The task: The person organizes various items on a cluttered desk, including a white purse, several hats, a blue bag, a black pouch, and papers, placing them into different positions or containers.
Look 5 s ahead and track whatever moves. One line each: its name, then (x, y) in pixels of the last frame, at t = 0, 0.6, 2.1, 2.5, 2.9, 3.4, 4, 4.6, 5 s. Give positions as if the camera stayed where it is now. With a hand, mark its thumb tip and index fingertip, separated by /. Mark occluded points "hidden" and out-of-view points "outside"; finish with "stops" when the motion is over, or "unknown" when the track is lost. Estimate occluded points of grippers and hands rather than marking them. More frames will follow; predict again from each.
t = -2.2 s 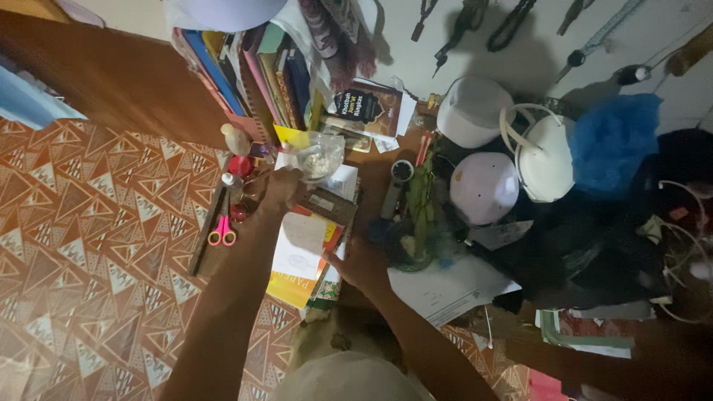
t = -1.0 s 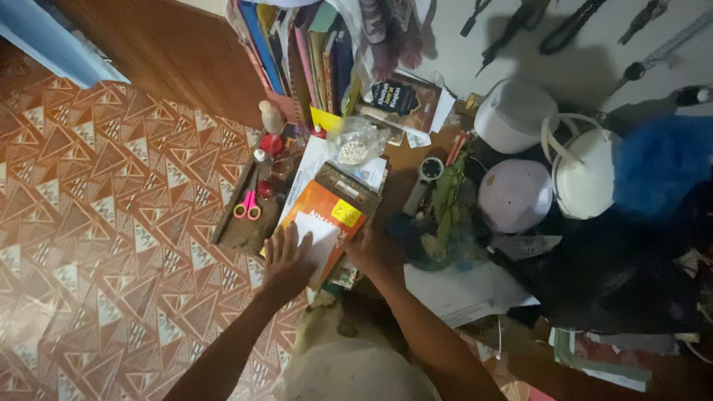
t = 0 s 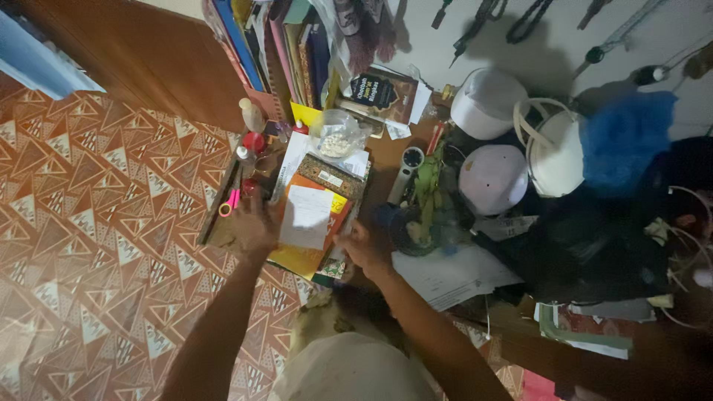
small red bottle with white-topped cap: (250, 187) hidden (297, 209) (291, 203) (290, 197) stops
small white packet: (398, 130) (398, 130) (398, 130) (398, 130) (398, 130) (386, 100) (388, 111) (470, 166) (535, 212)
white paper slip: (305, 217) (293, 234) (292, 208) stops
orange and yellow book: (306, 228) (295, 230) (284, 212) stops
left hand: (279, 204)/(262, 188) (265, 192)/(263, 187) (302, 219)/(290, 194) (325, 211)/(317, 182) (339, 205)/(339, 182) (330, 202)/(331, 184) (339, 201)/(342, 183) (374, 229)/(377, 216) (400, 247)/(408, 232)
right hand: (338, 238)/(352, 224) (318, 257)/(310, 241) (333, 235)/(334, 208) (381, 174)/(382, 167) (370, 132)/(387, 116) (355, 134)/(370, 135) (374, 119)/(386, 120) (458, 166)/(461, 154) (520, 198)/(512, 193)

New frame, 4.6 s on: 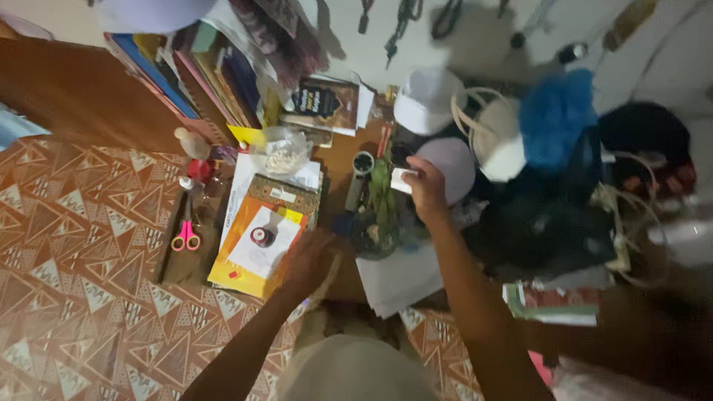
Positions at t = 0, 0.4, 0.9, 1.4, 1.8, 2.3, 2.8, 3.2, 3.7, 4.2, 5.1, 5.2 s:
black plastic bag: (540, 223) (540, 223) (540, 223) (540, 223) (526, 233) (533, 226) (518, 235) (529, 257) (504, 231) (511, 246) (501, 253) (498, 246)
small white packet: (402, 180) (459, 210) (537, 245) hidden hidden hidden hidden hidden hidden hidden hidden hidden
left hand: (331, 251)/(331, 237) (359, 263)/(364, 248) (384, 269)/(385, 256) (458, 265)/(453, 225) (515, 232)/(493, 191) (526, 240)/(512, 215) (484, 254)/(483, 246) (477, 280)/(487, 269) (456, 273)/(478, 267) (479, 249)/(480, 235) (487, 198)/(476, 204) (485, 195)/(477, 202)
right hand: (406, 176)/(408, 163) (468, 199)/(460, 195) (542, 231)/(537, 228) (528, 239)/(572, 221) (528, 231)/(527, 233) (570, 209)/(574, 200) (563, 233)/(565, 232) (501, 209)/(479, 218) (488, 240)/(485, 237) (493, 260)/(505, 240) (479, 218)/(476, 219) (475, 222)/(478, 213)

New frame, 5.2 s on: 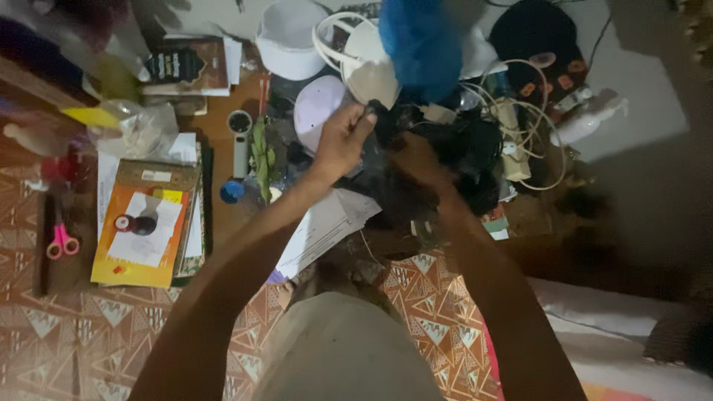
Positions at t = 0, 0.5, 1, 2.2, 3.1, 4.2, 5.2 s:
black plastic bag: (399, 169) (392, 148) (417, 149) stops
stack of white envelopes: (325, 226) (325, 226) (344, 238) (343, 245) (302, 256) (282, 244) (250, 247)
left hand: (371, 118)/(368, 127) (356, 105)/(351, 112) (337, 196)/(330, 187) (330, 252)/(317, 231) (281, 284)/(280, 266) (285, 249)/(265, 237) (265, 265)/(253, 251)
right hand: (388, 153)/(391, 144) (411, 142)/(407, 141) (364, 254)/(355, 231) (364, 257)/(348, 240) (367, 211)/(364, 206) (304, 241)/(306, 227) (363, 233)/(348, 231)

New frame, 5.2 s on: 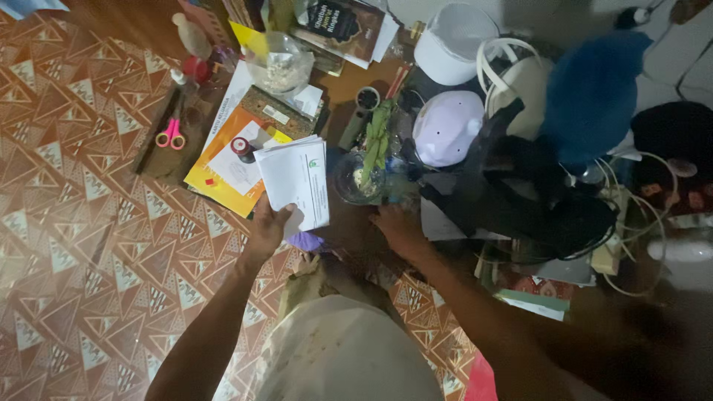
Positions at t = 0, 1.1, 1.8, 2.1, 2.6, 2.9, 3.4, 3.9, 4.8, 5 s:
small red bottle with white-topped cap: (242, 148) (242, 148) (242, 148) (242, 148) (242, 148) (242, 148) outside outside (618, 153) outside
stack of white envelopes: (294, 182) (286, 200) (310, 226) (324, 227) (280, 177) (179, 117) (131, 26) (206, 46) outside outside
small pale paper card: hidden hidden (363, 223) (360, 243) (306, 156) (263, 87) (223, 64) hidden hidden hidden
left hand: (292, 204)/(287, 185) (281, 217)/(282, 194) (297, 236)/(296, 212) (309, 238)/(312, 220) (272, 194)/(272, 164) (190, 142)/(194, 124) (151, 53)/(157, 47) (198, 55)/(193, 38) (429, 62)/(450, 38) (499, 104)/(522, 91)
right hand: (386, 225)/(373, 216) (360, 221)/(360, 213) (370, 221)/(381, 216) (369, 226)/(367, 221) (321, 164)/(314, 164) (275, 109)/(276, 82) (234, 46)/(234, 18) (279, 37)/(291, 11) (539, 148)/(595, 139) (638, 199)/(696, 203)

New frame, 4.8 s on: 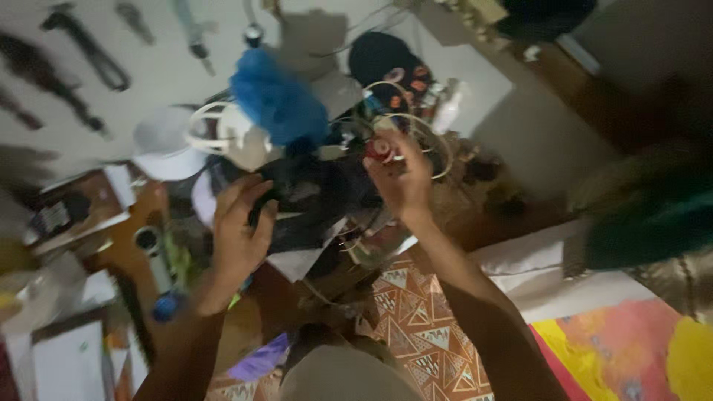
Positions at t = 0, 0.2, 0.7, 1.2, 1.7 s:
small red bottle with white-topped cap: (380, 149) (460, 101) (624, 28) hidden hidden
left hand: (271, 204)/(265, 185) (325, 174)/(324, 158) (394, 123)/(397, 101) (405, 111)/(404, 90) (351, 112)/(347, 98)
right hand: (369, 162)/(379, 132) (437, 119)/(454, 93) (614, 29)/(622, 19) (576, 40)/(581, 25) (491, 70)/(497, 59)

